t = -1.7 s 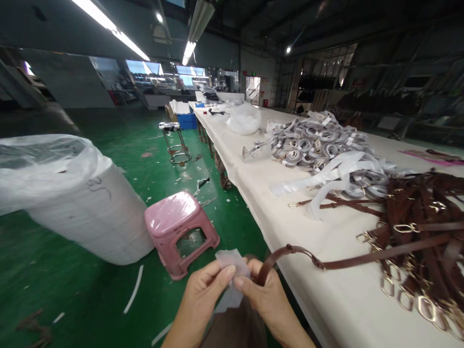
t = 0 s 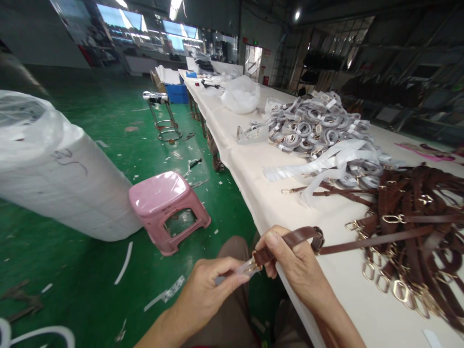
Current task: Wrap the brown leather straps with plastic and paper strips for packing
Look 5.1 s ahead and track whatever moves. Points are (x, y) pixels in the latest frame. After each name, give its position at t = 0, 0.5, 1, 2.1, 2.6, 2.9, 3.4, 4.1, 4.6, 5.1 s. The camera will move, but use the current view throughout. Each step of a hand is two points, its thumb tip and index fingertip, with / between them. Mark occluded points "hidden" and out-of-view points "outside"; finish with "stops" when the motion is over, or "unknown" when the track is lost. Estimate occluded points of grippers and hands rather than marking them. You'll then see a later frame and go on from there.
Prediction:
brown leather strap: (330, 249) (331, 249) (333, 248) (332, 233) (330, 236) (335, 240) (326, 237) (335, 230) stops
translucent plastic sleeve: (241, 271) (243, 270) (244, 275) (242, 281) (241, 275) (240, 275) (242, 288) (238, 291) (241, 293) (239, 289)
left hand: (250, 276)/(251, 282) (248, 279)/(246, 290) (249, 282)/(246, 289) (246, 287)/(240, 294) (244, 280)/(237, 292) (242, 279)/(240, 290) (246, 289)/(241, 306) (246, 294)/(242, 299) (247, 303)/(241, 305) (248, 300)/(244, 301)
right hand: (266, 231)/(259, 255) (265, 242)/(240, 242) (256, 251)/(234, 243) (267, 250)/(252, 250) (265, 260)/(250, 250) (266, 270)/(251, 251) (272, 256)/(254, 242) (280, 248)/(262, 250) (279, 247)/(262, 250) (276, 250)/(258, 256)

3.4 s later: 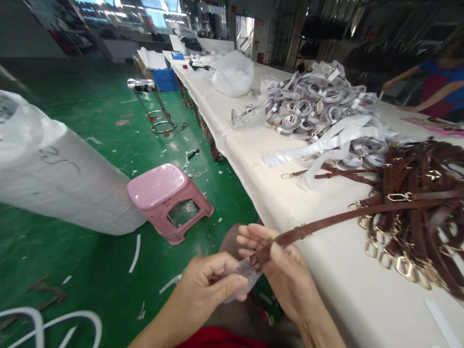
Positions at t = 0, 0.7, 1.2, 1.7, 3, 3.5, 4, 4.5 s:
brown leather strap: (330, 221) (339, 214) (341, 211) (340, 214) (324, 225) (323, 235) (324, 241) (328, 227)
translucent plastic sleeve: (244, 276) (239, 278) (242, 281) (241, 277) (235, 278) (234, 293) (234, 291) (231, 281)
left hand: (248, 276)/(244, 293) (248, 282)/(244, 285) (248, 292)/(243, 292) (250, 286)/(246, 286) (246, 284)/(250, 287) (242, 279)/(245, 305) (242, 272)/(245, 306) (244, 290)/(242, 305)
right hand: (273, 244)/(253, 231) (280, 235)/(262, 238) (280, 234)/(262, 238) (276, 237)/(259, 244) (253, 254)/(235, 255) (289, 237)/(271, 239) (279, 244)/(255, 243) (283, 236)/(246, 248)

